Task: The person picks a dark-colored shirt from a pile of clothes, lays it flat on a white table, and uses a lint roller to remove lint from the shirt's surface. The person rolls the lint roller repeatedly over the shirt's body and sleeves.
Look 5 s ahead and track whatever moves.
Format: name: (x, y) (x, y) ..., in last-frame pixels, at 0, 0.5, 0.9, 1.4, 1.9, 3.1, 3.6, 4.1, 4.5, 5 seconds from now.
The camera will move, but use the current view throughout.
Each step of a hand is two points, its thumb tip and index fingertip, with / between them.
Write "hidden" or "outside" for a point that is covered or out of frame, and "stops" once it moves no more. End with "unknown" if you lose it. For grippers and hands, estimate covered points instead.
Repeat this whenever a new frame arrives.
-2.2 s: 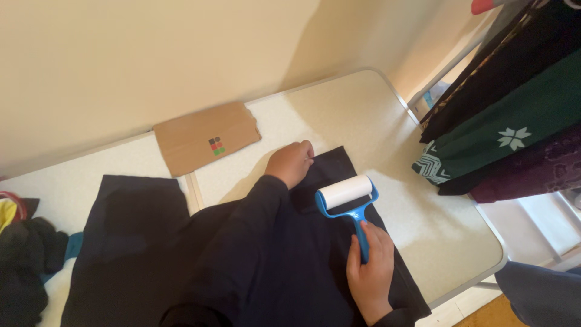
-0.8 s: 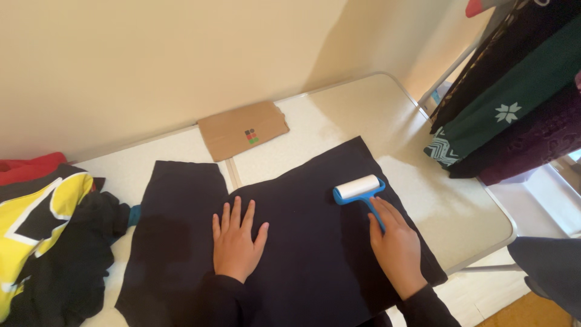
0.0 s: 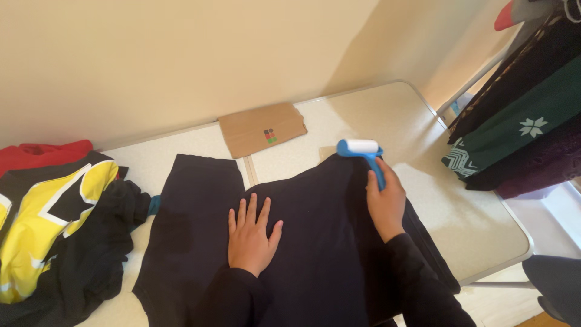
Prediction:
blue lint roller with white roll: (364, 153) (387, 164) (369, 203) (354, 159) (393, 143) (295, 179) (352, 183) (378, 199) (356, 150) (387, 170)
left hand: (280, 222)/(266, 198) (263, 216)/(251, 197) (243, 212)/(225, 191) (244, 212)/(225, 191) (243, 212)/(225, 192) (239, 213)/(225, 192) (239, 213)/(223, 192) (240, 214)/(220, 193) (238, 213)/(219, 192) (233, 211)/(216, 190)
right hand: (372, 173)/(378, 161) (393, 187)/(402, 172) (376, 226)/(379, 208) (360, 177)/(363, 161) (397, 174)/(406, 157) (308, 195)/(306, 180) (366, 207)/(370, 189) (388, 222)/(389, 206) (366, 166)/(366, 152) (400, 195)/(406, 177)

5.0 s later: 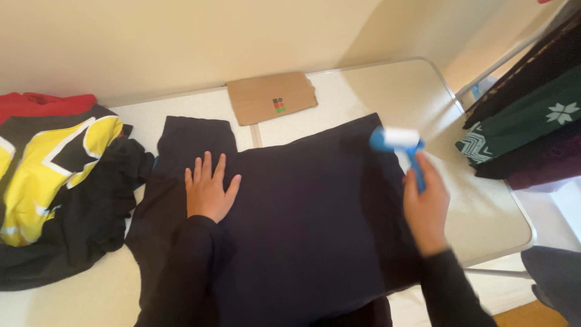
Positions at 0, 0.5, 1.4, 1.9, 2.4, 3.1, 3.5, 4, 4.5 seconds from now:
blue lint roller with white roll: (401, 147) (379, 209) (370, 116) (406, 139) (383, 208) (356, 131) (378, 104) (390, 191) (392, 185)
left hand: (237, 178)/(221, 155) (212, 235)/(184, 214) (205, 238)/(180, 219) (206, 228)/(188, 202) (211, 187)/(186, 168) (210, 189)/(186, 170) (210, 189)/(186, 170) (207, 189)/(182, 170) (302, 243)/(286, 210)
right hand: (411, 173)/(420, 156) (386, 238)/(390, 220) (383, 135)/(389, 122) (417, 170)/(424, 151) (393, 235)/(394, 216) (364, 146)/(365, 133) (389, 125)/(397, 111) (402, 215)/(408, 199) (398, 213)/(403, 197)

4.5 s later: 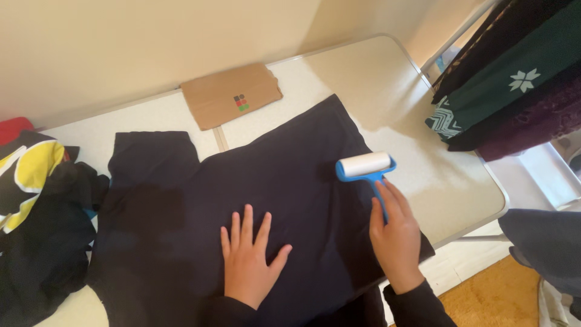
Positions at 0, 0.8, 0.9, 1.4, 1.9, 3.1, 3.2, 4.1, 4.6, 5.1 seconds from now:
blue lint roller with white roll: (368, 173) (328, 111) (323, 113) (338, 140) (342, 131) (339, 126) (339, 126) (366, 179) (408, 227) (360, 176)
left hand: (284, 245)/(264, 212) (263, 189)/(248, 165) (265, 179)/(251, 154) (267, 179)/(254, 153) (268, 179)/(256, 150) (292, 129)/(303, 112) (293, 122)/(309, 109) (305, 118)/(309, 112) (319, 131)/(311, 108) (325, 136)/(325, 114)
right hand: (377, 202)/(380, 185) (335, 130)/(337, 115) (333, 132)/(335, 117) (351, 162)/(351, 146) (355, 150)/(356, 135) (348, 150)/(349, 135) (348, 150)/(349, 135) (375, 210)/(378, 192) (424, 262)/(429, 246) (373, 208)/(376, 191)

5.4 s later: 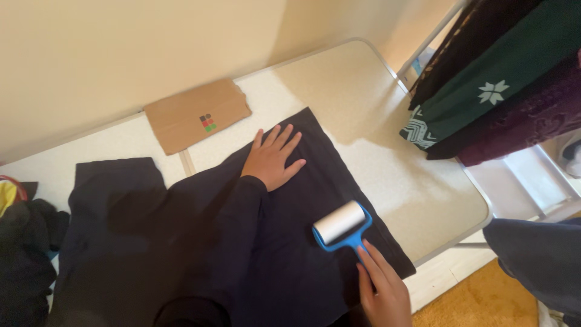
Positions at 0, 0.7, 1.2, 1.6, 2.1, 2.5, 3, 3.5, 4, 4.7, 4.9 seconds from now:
blue lint roller with white roll: (347, 233) (425, 275) (362, 220) (402, 283) (426, 266) (307, 203) (329, 227) (391, 270) (416, 265) (371, 254) (390, 280)
left hand: (303, 162)/(297, 133) (309, 167)/(310, 142) (322, 167)/(321, 139) (320, 160)/(320, 135) (299, 176)/(291, 144) (247, 208)/(232, 183) (249, 208)/(234, 181) (250, 205)/(235, 178) (292, 179)/(287, 159) (323, 159)/(314, 132) (323, 158)/(314, 131)
right hand: (359, 266)/(361, 248) (440, 306)/(452, 288) (375, 251)/(378, 232) (420, 325)/(422, 305) (440, 312)/(457, 293) (323, 230)/(325, 212) (349, 256)/(348, 238) (420, 305)/(416, 283) (438, 299)/(443, 282) (387, 289)/(389, 269) (410, 317)/(412, 297)

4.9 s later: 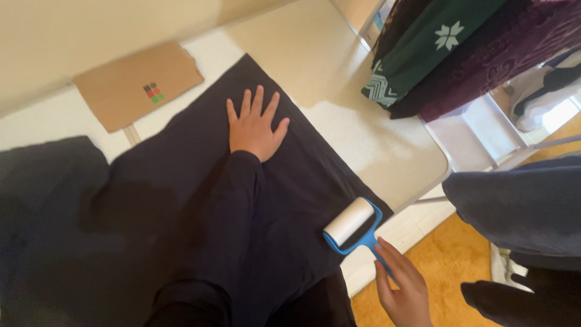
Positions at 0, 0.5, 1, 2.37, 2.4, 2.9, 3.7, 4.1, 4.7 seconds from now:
blue lint roller with white roll: (359, 233) (392, 256) (320, 208) (340, 202) (332, 198) (287, 169) (268, 142) (280, 162) (332, 201)
dark navy T-shirt: (191, 223) (191, 223) (191, 223) (191, 223) (191, 223) (211, 216) (202, 186) (197, 198) (197, 198)
left hand: (286, 121)/(275, 93) (292, 126)/(281, 97) (248, 208)/(235, 181) (168, 253)/(134, 237) (154, 256)/(115, 243) (122, 247)/(74, 237) (91, 147)/(50, 130) (112, 221)/(66, 202) (138, 263)/(100, 243)
right hand: (377, 263)/(379, 245) (409, 291)/(415, 276) (339, 238)/(341, 222) (356, 232)/(361, 218) (348, 228)/(352, 213) (303, 198)/(306, 182) (284, 172)/(287, 155) (298, 191)/(297, 175) (359, 224)/(355, 206)

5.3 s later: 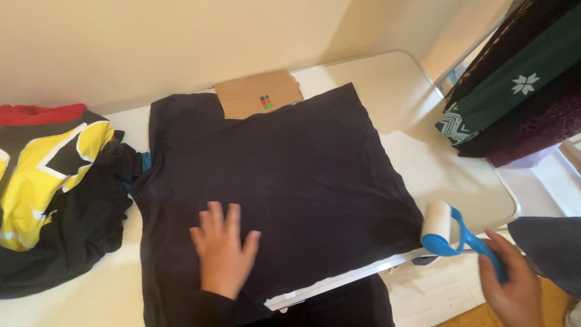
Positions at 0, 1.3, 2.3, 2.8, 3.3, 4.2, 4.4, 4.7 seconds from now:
blue lint roller with white roll: (451, 233) (461, 224) (448, 240) (346, 187) (330, 194) (383, 218) (314, 233) (312, 241)
left hand: (256, 235)/(232, 207) (302, 256)/(284, 222) (300, 256)/(283, 221) (301, 256)/(283, 222) (302, 258)/(282, 223) (281, 259)/(269, 229) (258, 253)/(243, 227) (254, 254)/(241, 229)
right hand: (476, 256)/(483, 234) (491, 239)/(489, 222) (480, 254)/(476, 234) (371, 205)/(371, 189) (353, 208)/(349, 191) (411, 229)/(409, 212) (344, 234)/(338, 221) (339, 239)/(330, 227)

